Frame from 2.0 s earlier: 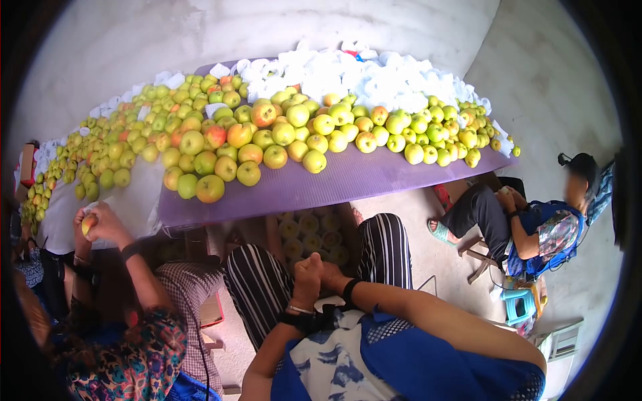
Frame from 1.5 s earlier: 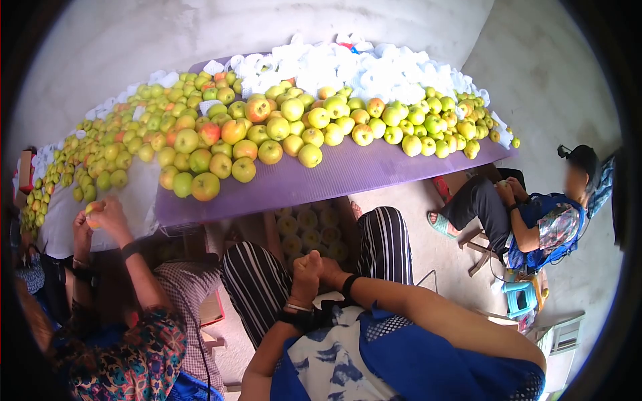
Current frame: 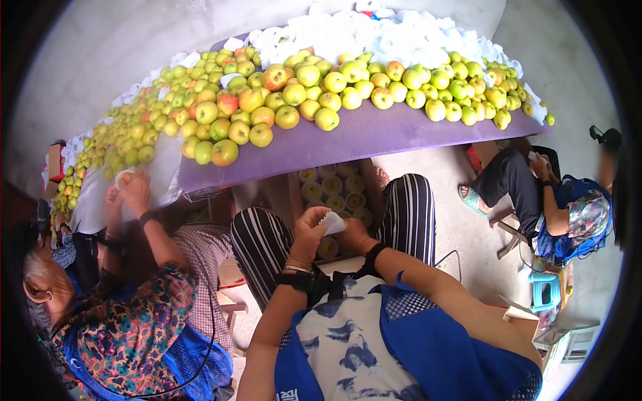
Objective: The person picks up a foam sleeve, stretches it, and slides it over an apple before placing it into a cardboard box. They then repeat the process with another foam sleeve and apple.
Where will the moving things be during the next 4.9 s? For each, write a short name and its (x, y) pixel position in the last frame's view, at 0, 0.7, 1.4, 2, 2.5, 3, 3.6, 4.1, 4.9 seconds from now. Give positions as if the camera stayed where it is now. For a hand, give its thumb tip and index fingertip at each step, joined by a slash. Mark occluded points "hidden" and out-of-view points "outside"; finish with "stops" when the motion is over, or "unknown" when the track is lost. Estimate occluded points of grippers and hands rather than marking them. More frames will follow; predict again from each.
yellow-green apple: (327, 119) (327, 119) (326, 117) (335, 148) (343, 193) (337, 210) (335, 206) (337, 207) (326, 208)
white foam net sleeve: (332, 223) (320, 218) (321, 217) (324, 217) (321, 216) (317, 215) (323, 213) (326, 208) (326, 207)
left hand: (327, 222)/(330, 212) (306, 211)/(307, 211) (308, 211)/(308, 212) (311, 209)/(311, 210) (313, 214)/(309, 214) (314, 213)/(309, 216) (326, 213)/(321, 212) (328, 215)/(325, 213) (321, 209)/(316, 205)
right hand: (327, 233)/(334, 230) (338, 219)/(346, 208) (317, 121)/(335, 114) (340, 162)/(334, 135) (356, 194)/(341, 177) (343, 215)/(331, 202) (340, 205)/(330, 202) (334, 219)/(338, 195) (339, 209)/(341, 203)

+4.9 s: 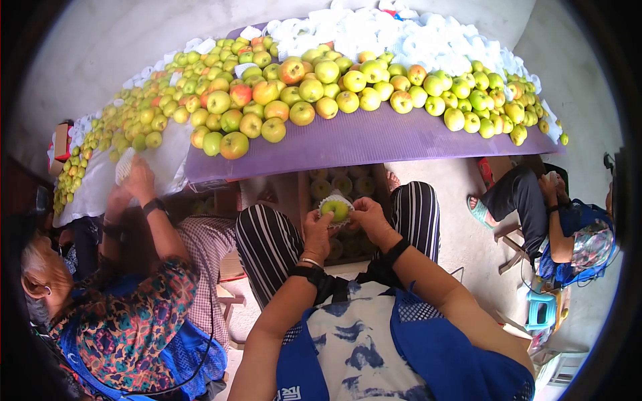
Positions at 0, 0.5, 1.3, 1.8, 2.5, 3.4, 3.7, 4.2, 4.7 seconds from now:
left hand: (330, 212)/(325, 207) (339, 218)/(329, 207) (337, 216)/(329, 204) (328, 211)/(323, 204) (330, 212)/(327, 206) (337, 216)/(331, 205) (340, 215)/(333, 208) (322, 209)/(327, 199) (315, 208)/(322, 195)
right hand: (349, 214)/(351, 207) (340, 224)/(341, 200) (340, 227)/(344, 197) (353, 206)/(358, 189) (357, 200)/(361, 202) (348, 206)/(348, 200) (345, 211)/(344, 200) (333, 220)/(328, 213) (344, 220)/(348, 211)

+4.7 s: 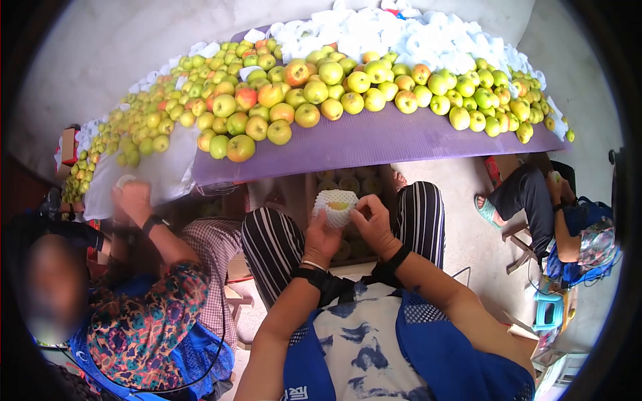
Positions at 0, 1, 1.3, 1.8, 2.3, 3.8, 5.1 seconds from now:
yellow-green apple: (337, 209) (352, 223) (345, 212) (338, 206) (335, 209) (360, 243) hidden
white foam net sleeve: (335, 210) (349, 224) (346, 217) (339, 211) (334, 214) (359, 243) hidden
left hand: (321, 209)/(328, 196) (337, 220)/(345, 208) (329, 213)/(339, 203) (319, 209)/(333, 197) (319, 209)/(336, 200) (296, 208)/(309, 209) (300, 201)/(311, 201)
right hand: (350, 221)/(353, 212) (362, 201)/(355, 203) (361, 208)/(355, 205) (359, 207)/(353, 199) (350, 217)/(350, 199) (367, 250)/(367, 249) (358, 253)/(360, 249)

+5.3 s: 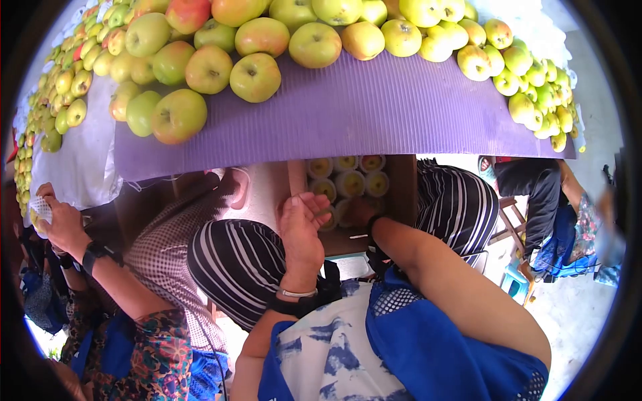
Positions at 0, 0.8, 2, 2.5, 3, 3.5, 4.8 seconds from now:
white foam net sleeve: hidden hidden hidden (384, 210) (356, 214) (363, 218) (347, 218)
left hand: (293, 200)/(311, 196) (302, 202)/(318, 202) (315, 195)/(323, 195) (324, 220)/(337, 207) (346, 221)/(348, 207) (334, 220)/(342, 202) (348, 221)/(342, 200)
right hand: (342, 220)/(346, 213) (342, 208)/(347, 201) outside (426, 211)/(420, 207) (370, 227)/(371, 209) (387, 214)/(372, 203) (352, 257)/(341, 224)

